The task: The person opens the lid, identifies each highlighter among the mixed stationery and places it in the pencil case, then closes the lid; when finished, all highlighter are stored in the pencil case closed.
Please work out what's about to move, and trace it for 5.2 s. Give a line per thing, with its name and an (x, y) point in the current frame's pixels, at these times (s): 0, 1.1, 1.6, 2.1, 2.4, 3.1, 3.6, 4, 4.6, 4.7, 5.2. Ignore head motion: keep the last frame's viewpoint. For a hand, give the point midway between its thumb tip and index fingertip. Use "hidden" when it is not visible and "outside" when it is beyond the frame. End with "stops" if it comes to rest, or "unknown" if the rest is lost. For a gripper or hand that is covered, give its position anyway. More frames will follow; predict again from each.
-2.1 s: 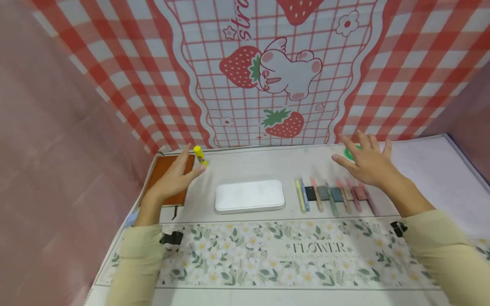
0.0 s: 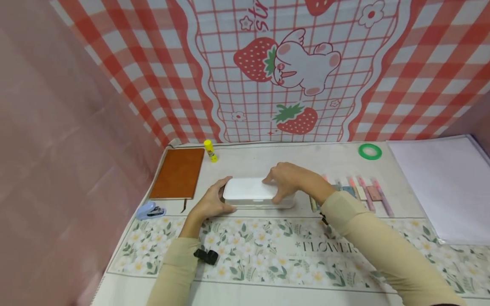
white plastic pencil case: (256, 192) (260, 184) stops
yellow highlighter: (313, 203) (313, 203) (313, 203) (313, 203) (313, 203) (313, 203) (313, 203) (313, 203) (310, 200) (312, 199) (296, 164)
left hand: (233, 192) (232, 186) (227, 183) stops
right hand: (268, 191) (276, 161) (276, 157) (277, 149) (280, 149) (284, 146) (309, 175) (306, 186) (306, 184) (305, 181) (291, 163)

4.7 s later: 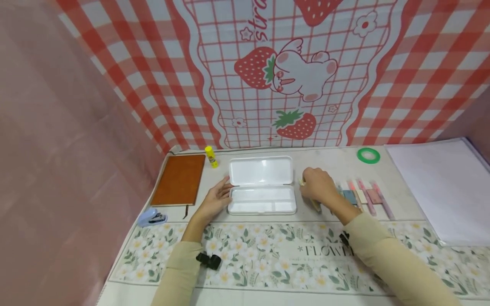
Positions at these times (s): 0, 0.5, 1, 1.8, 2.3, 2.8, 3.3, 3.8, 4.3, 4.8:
yellow highlighter: (312, 201) (296, 167) (252, 180) (240, 197) (249, 201) stops
blue highlighter: (317, 199) (317, 199) (317, 199) (317, 199) (317, 199) (317, 199) (317, 199) (316, 202) (316, 178) (289, 165)
right hand: (305, 185) (291, 166) (254, 180) (241, 195) (246, 193) (294, 182) (315, 185) (312, 186) (311, 166) (286, 165)

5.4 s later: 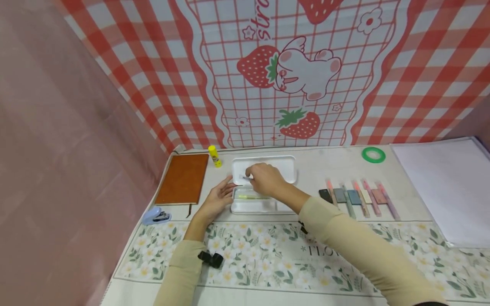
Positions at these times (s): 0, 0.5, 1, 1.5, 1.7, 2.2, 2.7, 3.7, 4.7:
blue highlighter: (250, 178) (242, 187) (241, 190) (245, 190) (256, 198) stops
orange highlighter: (332, 194) (332, 194) (332, 194) (332, 194) (332, 194) (332, 194) (338, 204) (313, 161) (241, 187)
right hand: (248, 179) (244, 189) (243, 194) (242, 190) (254, 187) (312, 180) (330, 186) (303, 160) (241, 188)

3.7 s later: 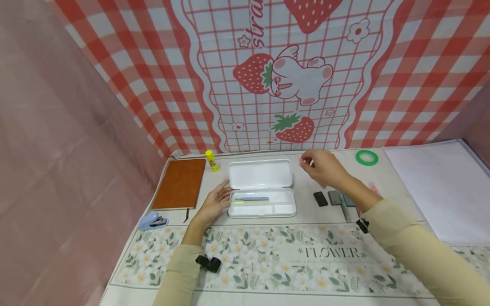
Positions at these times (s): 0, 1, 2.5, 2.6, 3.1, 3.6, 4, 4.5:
orange highlighter: (305, 162) (237, 190) (249, 195) stops
green highlighter: (345, 208) (345, 208) (345, 208) (345, 208) (345, 208) (342, 199) (341, 196) (343, 184)
right hand: (298, 163) (238, 191) (305, 168) (318, 170) (341, 192) (341, 204) (343, 205) (347, 191)

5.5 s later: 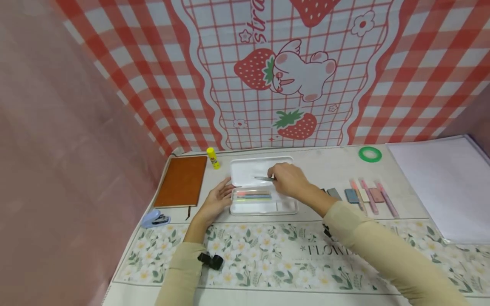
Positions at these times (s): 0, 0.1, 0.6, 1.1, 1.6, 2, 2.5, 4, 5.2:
green highlighter: (266, 178) (259, 182) (248, 189) (247, 189) (255, 189) stops
peach highlighter with brown barrel: (358, 196) (358, 196) (358, 196) (358, 196) (358, 196) (358, 196) (360, 192) (337, 171) (271, 197)
right hand: (271, 179) (265, 182) (253, 191) (252, 188) (266, 179) (335, 170) (359, 195) (339, 174) (278, 197)

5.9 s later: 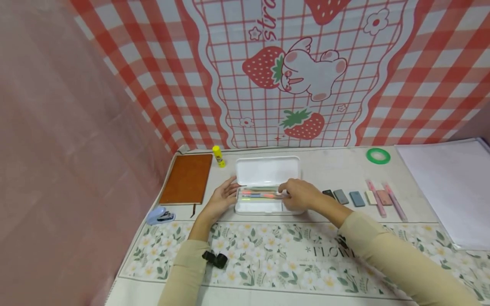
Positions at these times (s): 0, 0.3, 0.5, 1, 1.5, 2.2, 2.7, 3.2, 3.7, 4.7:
pink highlighter: (377, 198) (377, 198) (377, 198) (377, 198) (382, 204) (372, 168) (322, 160) (270, 177) (270, 189) (273, 193)
right hand: (281, 196) (298, 185) (329, 179) (371, 180) (370, 188) (365, 171) (315, 160) (269, 178) (268, 189) (276, 183)

